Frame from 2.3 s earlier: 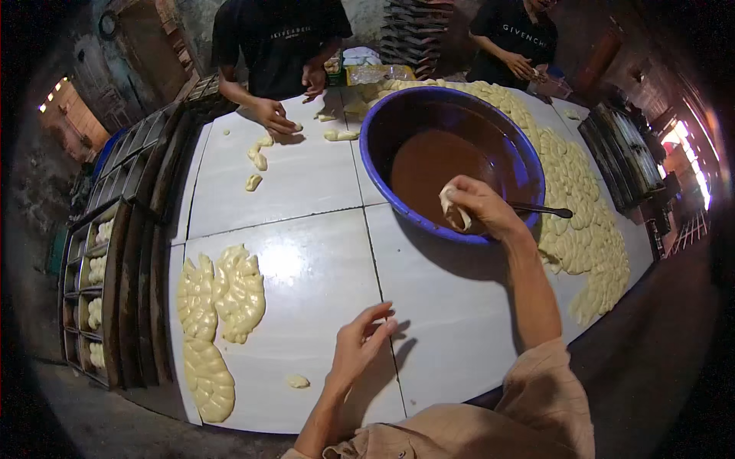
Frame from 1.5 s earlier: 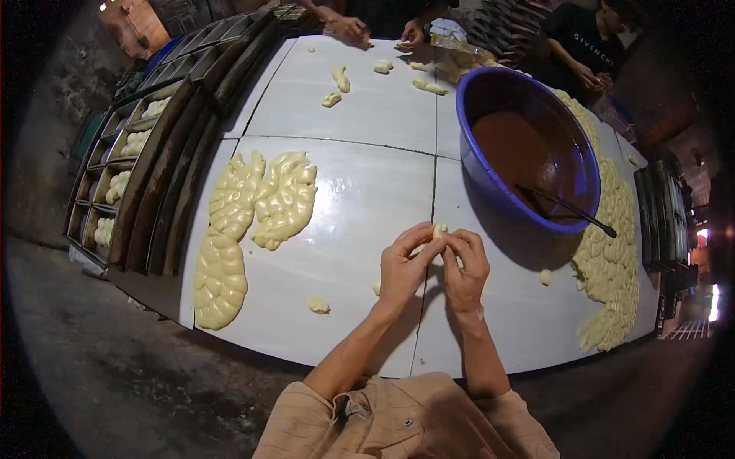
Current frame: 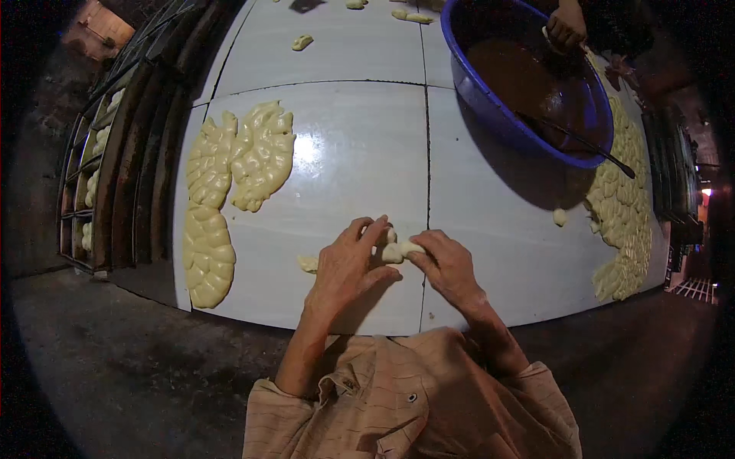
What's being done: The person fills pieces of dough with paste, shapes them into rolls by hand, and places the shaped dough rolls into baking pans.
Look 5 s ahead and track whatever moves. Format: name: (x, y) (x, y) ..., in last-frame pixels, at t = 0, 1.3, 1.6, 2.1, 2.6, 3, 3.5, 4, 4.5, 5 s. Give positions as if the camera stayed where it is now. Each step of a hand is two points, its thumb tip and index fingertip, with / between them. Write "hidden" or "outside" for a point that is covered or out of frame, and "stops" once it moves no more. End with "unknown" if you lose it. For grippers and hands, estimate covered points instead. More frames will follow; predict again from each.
filled dough piece: (559, 217) (457, 229) (425, 241) (426, 234) (442, 213) (453, 213) (502, 129) (499, 138) (440, 165) (430, 186)
left hand: (394, 263)/(382, 217) (450, 247)/(433, 213) (415, 234)/(411, 220) (415, 239)/(415, 229) (429, 214)/(397, 162) (482, 228)/(433, 155) (448, 202)/(443, 181) (485, 155)/(494, 151) (437, 170)/(434, 158) (431, 170)/(432, 168)
right hand: (414, 252)/(417, 238) (475, 214)/(453, 207) (425, 237)/(423, 228) (427, 238)/(427, 215) (439, 220)/(441, 202) (475, 198)/(466, 183) (502, 127)/(503, 125) (511, 105)/(502, 104) (434, 185)/(443, 159) (432, 203)/(429, 177)

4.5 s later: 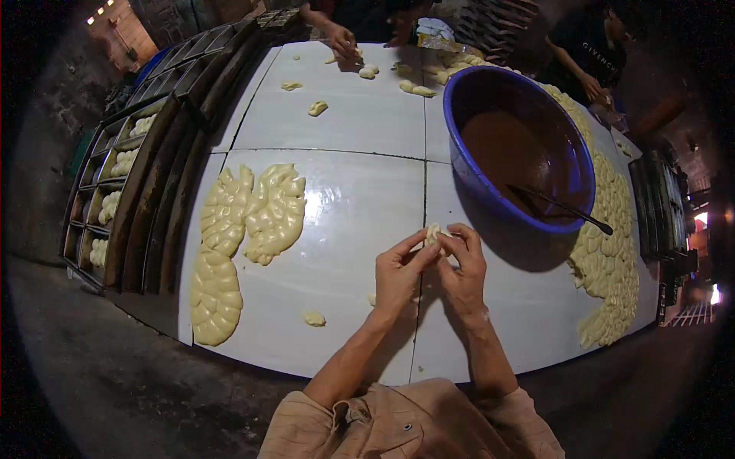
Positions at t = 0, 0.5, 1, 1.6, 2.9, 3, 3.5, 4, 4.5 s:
filled dough piece: (434, 236) (425, 255) (422, 270) (417, 289) hidden hidden hidden hidden (408, 293)
pale dough strip: hidden hidden hidden hidden hidden hidden (534, 247) (412, 238) (385, 239)
left hand: (431, 241)/(430, 229) (426, 241)/(427, 238) (428, 273)/(432, 258) (395, 275)/(376, 250) (530, 246)/(524, 234) (536, 233)/(533, 222) (523, 228)/(517, 220) (392, 239)/(372, 221) (378, 247)/(368, 212)
right hand: (429, 254)/(437, 231) (426, 269)/(425, 246) (429, 257)/(440, 256) (426, 297)/(424, 283) (545, 258)/(549, 258) (544, 252)/(548, 252) (538, 261)/(541, 264) (442, 249)/(443, 224) (400, 245)/(404, 232)

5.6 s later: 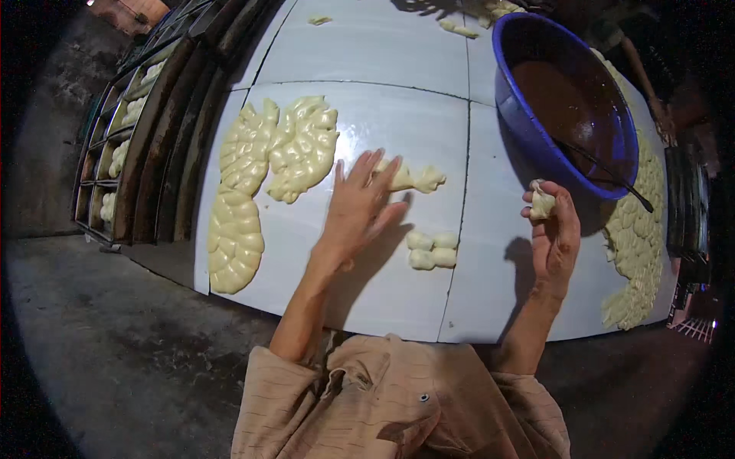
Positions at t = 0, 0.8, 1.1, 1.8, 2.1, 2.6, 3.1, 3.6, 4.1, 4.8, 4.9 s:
filled dough piece: (541, 202) (372, 270) (382, 267) (412, 247) (413, 255) (445, 250) (561, 163) (538, 145) (534, 175) (489, 192) (485, 200)
left hand: (395, 206)/(390, 163) (367, 271)/(355, 239) (372, 273)/(353, 219) (396, 297)/(360, 221) (403, 253)/(398, 236) (456, 248)/(420, 182) (492, 259)/(478, 190) (456, 238)/(455, 215) (512, 175)/(522, 177) (481, 194)/(482, 186) (481, 191)/(481, 185)
right hand: (559, 192)/(543, 185) (368, 261)/(364, 260) (369, 270)/(369, 265) (425, 247)/(405, 230) (413, 245)/(403, 236) (447, 243)/(451, 227) (579, 149)/(569, 147) (536, 151)/(535, 151) (551, 146)/(543, 146) (489, 204)/(492, 193) (492, 202)/(488, 198)

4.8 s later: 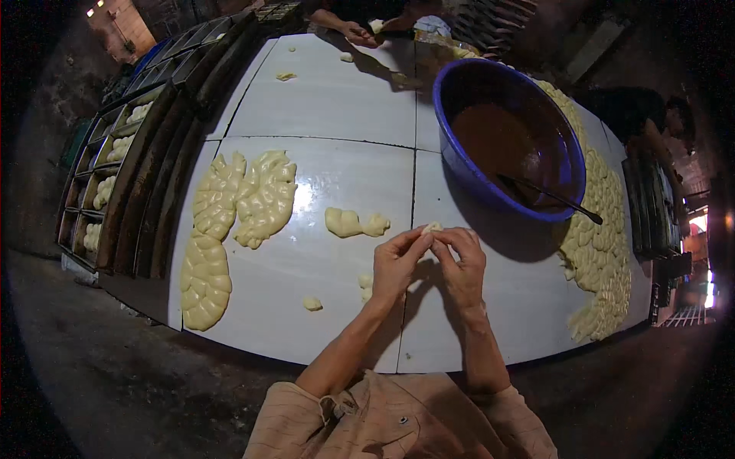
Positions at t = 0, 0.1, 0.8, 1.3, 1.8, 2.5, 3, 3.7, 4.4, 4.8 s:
filled dough piece: (433, 231) (430, 238) (438, 254) (434, 268) (425, 286) (416, 288) stops
filled dough piece: hidden hidden hidden hidden hidden hidden hidden (421, 256) (449, 263) (494, 167)
left hand: (425, 233)/(428, 226) (425, 230)/(427, 225) (424, 250)/(430, 241) (423, 254)/(427, 253) (405, 290)/(400, 255) (403, 295)/(402, 264) (355, 230)/(358, 208) (417, 271)/(407, 242) (470, 281)/(437, 214) (447, 259)/(444, 235)
right hand: (433, 241)/(436, 231) (435, 240)/(433, 236) (436, 249)/(443, 243) (434, 249)/(435, 257) (427, 294)/(430, 280) (426, 299)/(424, 282) (370, 233)/(368, 214) (428, 251)/(426, 241) (466, 244)/(456, 242) (493, 160)/(492, 160)

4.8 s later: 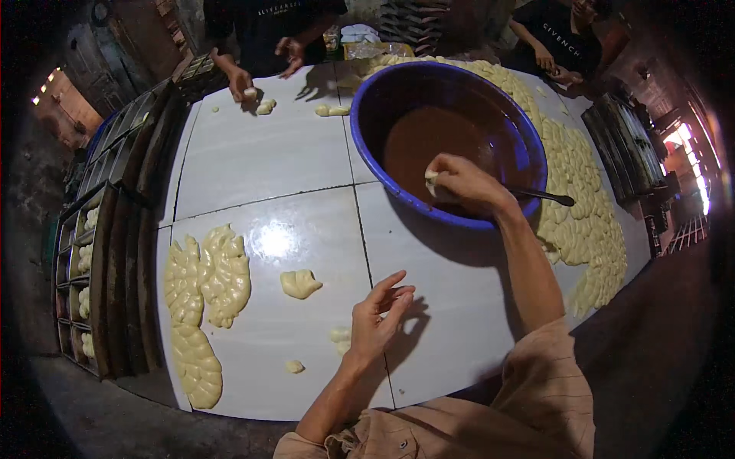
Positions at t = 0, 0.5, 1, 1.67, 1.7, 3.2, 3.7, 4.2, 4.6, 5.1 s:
filled dough piece: (434, 181) (438, 199) (388, 273) (380, 301) (381, 299) (382, 324) stops
filled dough piece: hidden hidden hidden hidden hidden hidden hidden hidden (322, 278) (365, 275)
left hand: (408, 296)/(399, 271) (410, 269)/(411, 257) (366, 273)/(373, 266) (371, 281)/(376, 273) (373, 285)/(378, 276) (377, 339)/(371, 308) (354, 336)/(326, 289) (301, 291)/(289, 255) (311, 295)/(303, 271) (324, 294)/(292, 257)
right hand: (432, 175)/(431, 174) (437, 170)/(431, 175) (390, 291)/(387, 257) (386, 314)/(376, 291) (387, 312)/(378, 289) (390, 334)/(382, 311) (375, 320)/(376, 287) (310, 286)/(317, 275) (311, 287)/(317, 280) (374, 273)/(363, 258)

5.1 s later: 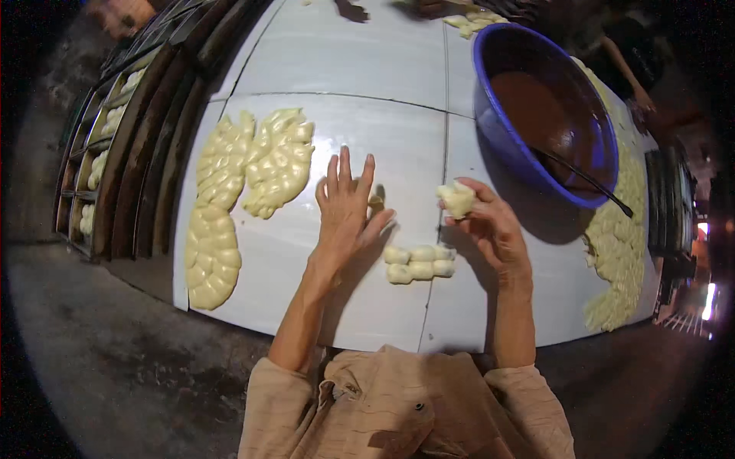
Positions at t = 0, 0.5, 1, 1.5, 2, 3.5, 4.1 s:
pale dough strip: (377, 200) (377, 200) (377, 200) (377, 200) (377, 200) (377, 200) (360, 188)
filled dough piece: (456, 200) (473, 227) (515, 203) (511, 158) (542, 182) (477, 235) (457, 271)
left hand: (393, 208)/(375, 157) (474, 242)/(454, 182) (524, 256)/(482, 172) (484, 234)/(476, 205) (519, 192)/(521, 185) (477, 233)/(481, 224) (364, 190)/(336, 177)
right hand: (470, 199)/(457, 182) (475, 227)/(479, 208) (549, 189)/(539, 175) (512, 160)/(512, 158) (554, 156)/(546, 152) (485, 222)/(490, 218) (471, 265)/(469, 257)

